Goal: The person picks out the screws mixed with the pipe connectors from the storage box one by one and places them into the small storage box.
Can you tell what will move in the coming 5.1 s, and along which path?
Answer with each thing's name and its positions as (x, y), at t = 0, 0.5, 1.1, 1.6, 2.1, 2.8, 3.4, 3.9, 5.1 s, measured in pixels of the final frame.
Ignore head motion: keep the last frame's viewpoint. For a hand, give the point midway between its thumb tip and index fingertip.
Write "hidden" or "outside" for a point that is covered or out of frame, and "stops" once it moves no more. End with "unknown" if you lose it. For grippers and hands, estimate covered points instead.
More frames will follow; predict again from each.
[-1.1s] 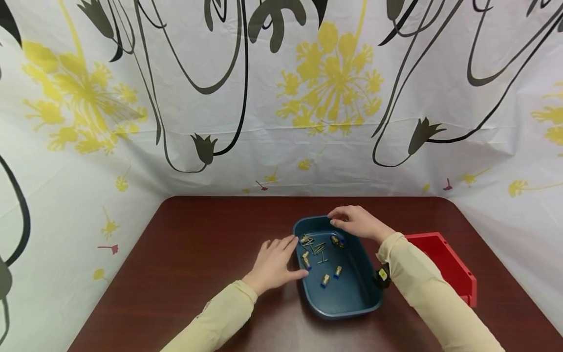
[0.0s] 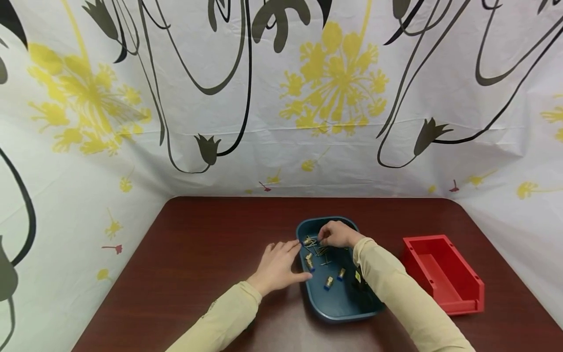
small brass screw: hidden hidden hidden (314, 248) (314, 249) (317, 247) (322, 242) (327, 238) (353, 228)
right hand: (325, 242) (321, 247) (320, 249) (319, 251) (319, 252) (324, 249) (329, 243) (333, 239) (358, 229)

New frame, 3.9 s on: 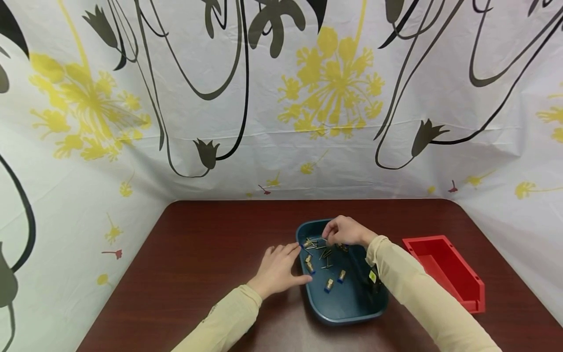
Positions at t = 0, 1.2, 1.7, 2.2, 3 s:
small brass screw: (325, 240) (351, 230) (366, 228) (382, 228) (403, 233)
right hand: (332, 241) (357, 231) (373, 229) (388, 228) (409, 233)

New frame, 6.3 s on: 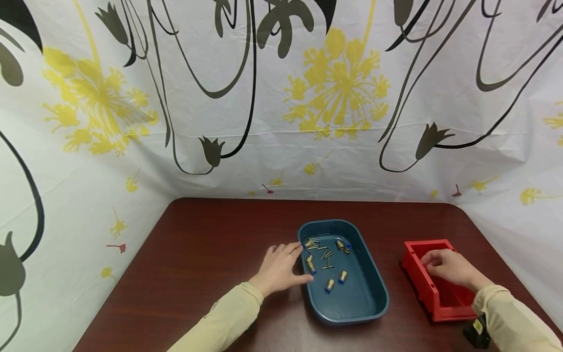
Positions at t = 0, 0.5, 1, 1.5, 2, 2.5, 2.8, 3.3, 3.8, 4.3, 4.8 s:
right hand: (429, 269) (427, 252) (393, 232) (357, 227) (332, 235) (321, 243) (318, 247) (316, 249) stops

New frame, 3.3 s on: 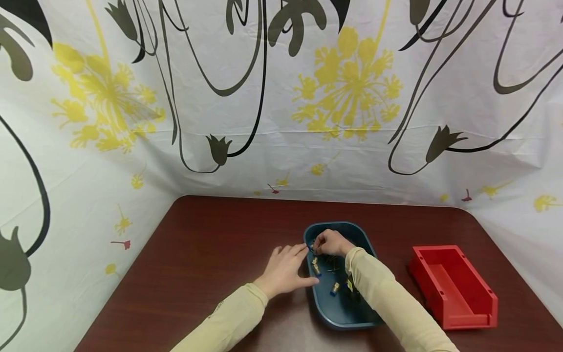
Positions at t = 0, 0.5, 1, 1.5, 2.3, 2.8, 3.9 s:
small brass screw: (317, 252) (315, 254) (316, 253) (316, 253) (321, 249) (328, 245) (346, 244)
right hand: (321, 251) (321, 254) (319, 255) (320, 255) (328, 249) (335, 247) (352, 246)

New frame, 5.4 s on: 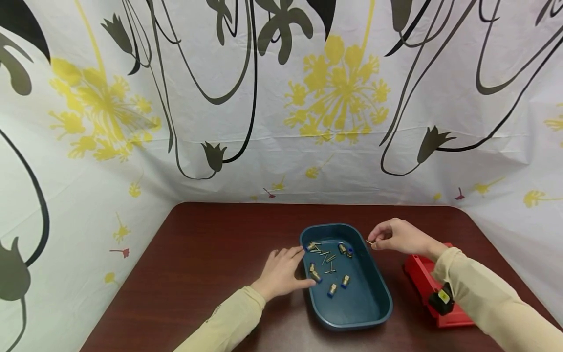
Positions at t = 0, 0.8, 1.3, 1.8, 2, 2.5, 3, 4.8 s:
small brass screw: (369, 243) (392, 237) (409, 238) (425, 243) (428, 245) (432, 256) (430, 262) hidden
right hand: (377, 244) (400, 240) (416, 239) (432, 245) (436, 247) (439, 257) (436, 263) unknown

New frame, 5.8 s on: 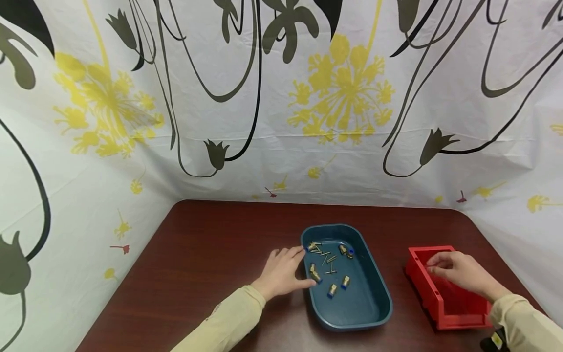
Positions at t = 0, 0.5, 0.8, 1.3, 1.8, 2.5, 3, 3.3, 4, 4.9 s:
right hand: (433, 271) (419, 248) (400, 239) (360, 233) (336, 240) (330, 246) (330, 250) (330, 253) (331, 259) (330, 254)

